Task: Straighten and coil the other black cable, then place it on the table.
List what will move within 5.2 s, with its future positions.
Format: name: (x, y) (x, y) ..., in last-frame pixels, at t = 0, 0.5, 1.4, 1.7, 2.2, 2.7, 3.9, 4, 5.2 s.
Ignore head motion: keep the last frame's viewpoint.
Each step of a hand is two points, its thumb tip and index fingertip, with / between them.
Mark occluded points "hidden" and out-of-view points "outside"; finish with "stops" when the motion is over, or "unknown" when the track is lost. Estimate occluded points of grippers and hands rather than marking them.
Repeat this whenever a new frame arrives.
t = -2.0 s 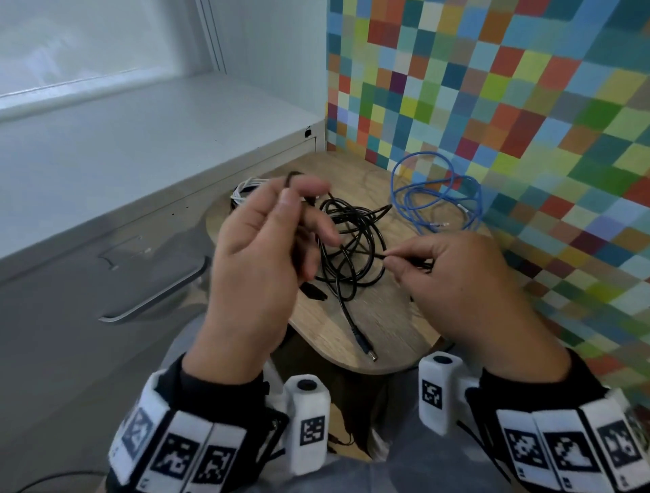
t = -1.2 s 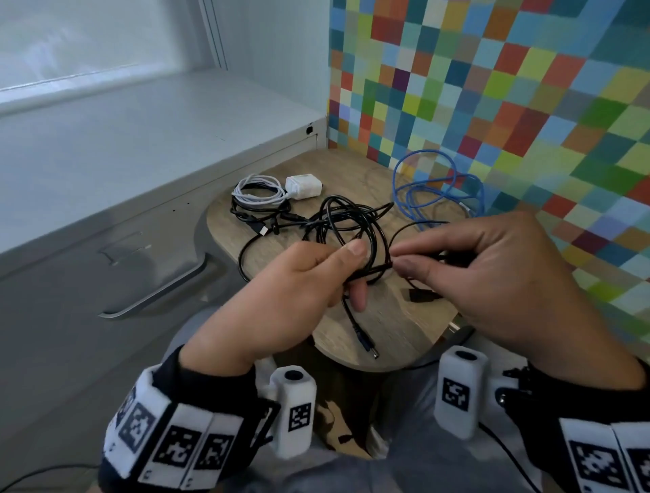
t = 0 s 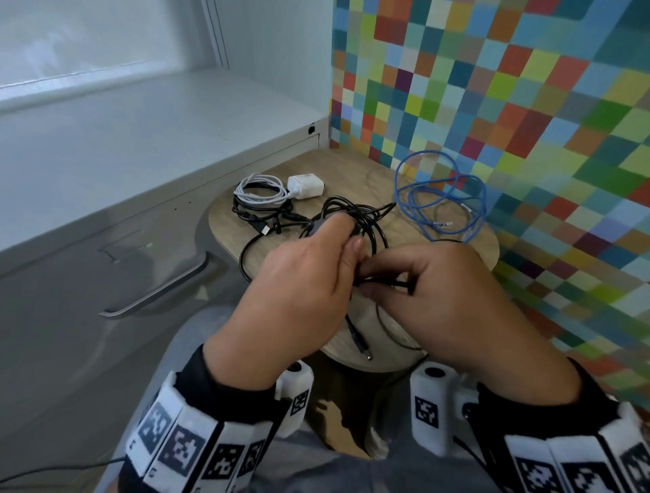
black cable with red inline switch: (366, 280) (357, 221) (362, 277) (353, 265) (327, 263) (362, 265) (310, 274) (320, 271) (368, 308)
left hand: (360, 240)/(347, 261) (338, 222)/(343, 261) (361, 247)/(346, 268) (336, 236)/(341, 285) (314, 199)/(335, 215) (363, 240)/(345, 267) (299, 205)/(318, 227) (307, 201)/(322, 221) (392, 281)/(367, 318)
right hand: (360, 286)/(345, 279) (434, 216)/(441, 205) (356, 280)/(350, 279) (407, 233)/(412, 223) (347, 272)/(338, 274) (353, 280)/(350, 284) (360, 266)/(349, 261) (354, 271)/(346, 278) (405, 276)/(393, 253)

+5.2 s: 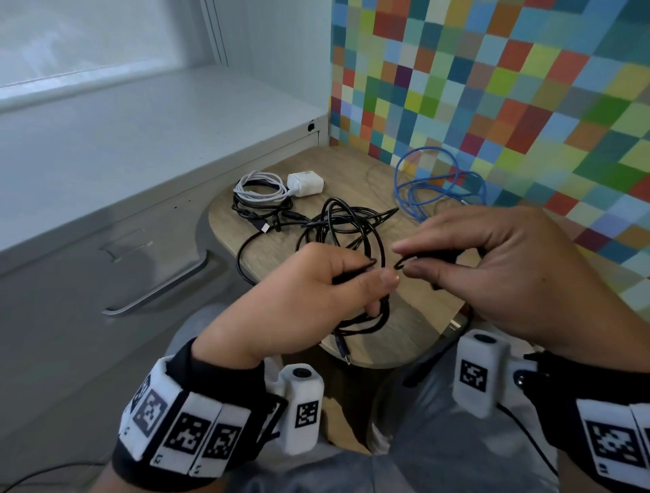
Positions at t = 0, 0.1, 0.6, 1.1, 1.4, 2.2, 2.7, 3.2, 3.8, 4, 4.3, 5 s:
black cable with red inline switch: (368, 305) (358, 283) (370, 275) (349, 270) (356, 253) (361, 254) (361, 258) (359, 259) (355, 243) (358, 247) (353, 235) (333, 234)
left hand: (392, 278)/(367, 314) (385, 294)/(364, 311) (351, 234)/(349, 267) (322, 222)/(324, 256) (328, 217)/(331, 247) (344, 217)/(345, 260) (346, 210)/(353, 239) (340, 214)/(347, 250) (341, 211)/(344, 246) (352, 218)/(342, 247) (345, 225)/(333, 246) (307, 200)/(322, 233)
right hand: (404, 272)/(393, 250) (408, 260)/(394, 236) (357, 239)/(366, 237) (359, 254)/(355, 241) (331, 285)/(330, 243) (369, 237)/(368, 224) (377, 244)/(386, 207) (370, 244)/(396, 235) (347, 258)/(348, 251) (364, 242)/(363, 258) (377, 233)/(365, 254) (405, 234)/(393, 226)

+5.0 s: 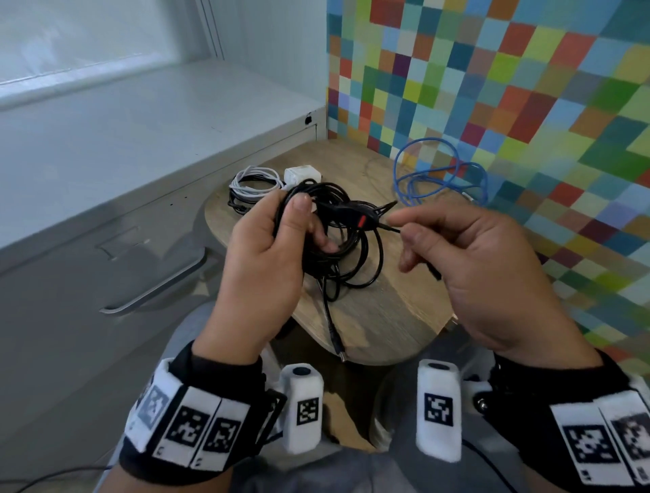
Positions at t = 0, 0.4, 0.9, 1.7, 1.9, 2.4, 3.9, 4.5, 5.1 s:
black cable with red inline switch: (327, 229) (333, 222) (355, 208) (357, 224) (352, 232) (350, 203) (354, 234) (369, 239) (362, 235)
left hand: (300, 194)/(316, 227) (293, 176)/(319, 217) (334, 171)/(340, 210) (343, 191)/(335, 226) (335, 192)/(334, 229) (327, 151)/(336, 198) (340, 194)/(343, 232) (349, 205)/(348, 235) (343, 203)/(336, 231)
right hand: (402, 228)/(390, 219) (396, 237)/(379, 204) (350, 231)/(348, 205) (360, 231)/(362, 215) (358, 238)/(353, 222) (362, 212)/(360, 196) (361, 244)/(368, 219) (393, 245)/(375, 196) (375, 239)/(390, 217)

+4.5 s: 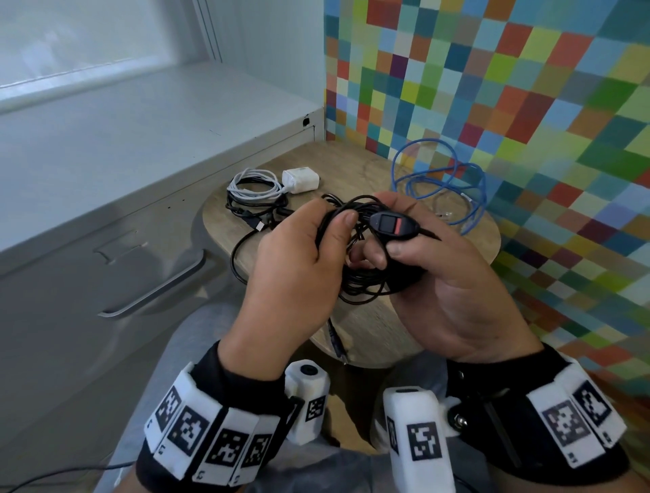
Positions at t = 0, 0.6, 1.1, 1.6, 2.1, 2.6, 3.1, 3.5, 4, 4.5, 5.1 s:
black cable with red inline switch: (366, 242) (359, 238) (357, 243) (362, 244) (373, 249) (366, 246) (359, 244) (337, 242) stops
left hand: (345, 208)/(345, 237) (339, 206)/(333, 234) (342, 209)/(333, 236) (347, 210)/(344, 234) (354, 215)/(351, 230) (346, 210)/(351, 228) (342, 213)/(346, 237) (322, 209)/(325, 230) (327, 212)/(326, 230) (329, 206)/(329, 216) (324, 207)/(325, 228)
right hand: (389, 248)/(372, 199) (372, 241)/(387, 219) (364, 249)/(350, 232) (367, 252)/(362, 227) (393, 240)/(384, 194) (377, 237)/(375, 189) (369, 238)/(379, 207) (350, 259)/(349, 230) (357, 279)/(351, 276) (353, 245)/(362, 258) (352, 259)/(372, 274)

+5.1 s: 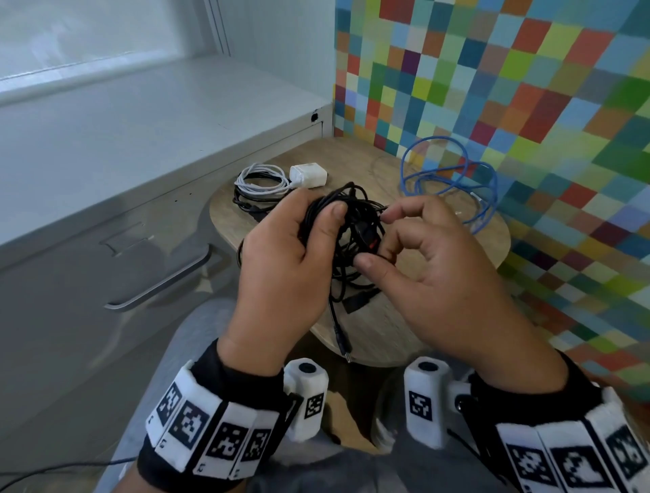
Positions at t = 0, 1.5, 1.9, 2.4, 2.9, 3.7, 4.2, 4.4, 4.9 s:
black cable with red inline switch: (350, 234) (367, 227) (369, 234) (383, 245) (344, 210) (343, 230) (367, 248) (367, 242) (373, 244)
left hand: (335, 202)/(335, 224) (359, 208)/(362, 186) (354, 224)/(370, 207) (368, 233)/(382, 217) (319, 196)/(324, 169) (331, 229)/(332, 192) (365, 244)/(366, 221) (354, 251)/(358, 210) (365, 226)/(364, 202)
right hand: (363, 256)/(383, 272) (357, 250)/(375, 175) (383, 253)/(376, 216) (394, 265)/(386, 206) (352, 251)/(401, 184) (385, 265)/(381, 225) (459, 226)/(454, 196) (438, 228)/(430, 190) (393, 253)/(383, 235)

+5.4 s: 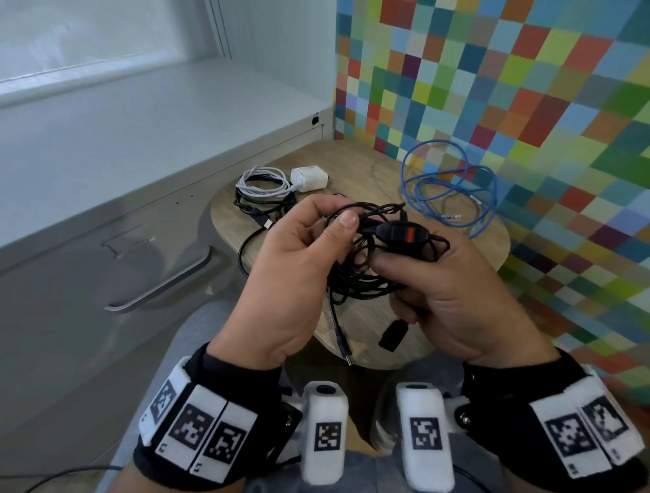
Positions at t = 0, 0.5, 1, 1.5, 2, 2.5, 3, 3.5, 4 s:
black cable with red inline switch: (368, 249) (376, 248) (354, 247) (374, 251) (362, 245) (372, 248) (383, 252) (383, 248) (362, 247)
left hand: (362, 217)/(359, 215) (365, 235)/(373, 222) (336, 227)/(331, 228) (350, 226)/(347, 206) (348, 226)/(344, 218) (359, 230)/(361, 222) (368, 234)/(374, 233) (369, 230)/(375, 229) (357, 225)/(360, 218)
right hand: (363, 260)/(369, 236) (381, 245)/(381, 234) (431, 235)/(420, 213) (382, 245)/(408, 241) (365, 246)/(374, 228) (382, 244)/(405, 199) (390, 259)/(396, 198) (394, 256)/(409, 220) (376, 238)/(400, 208)

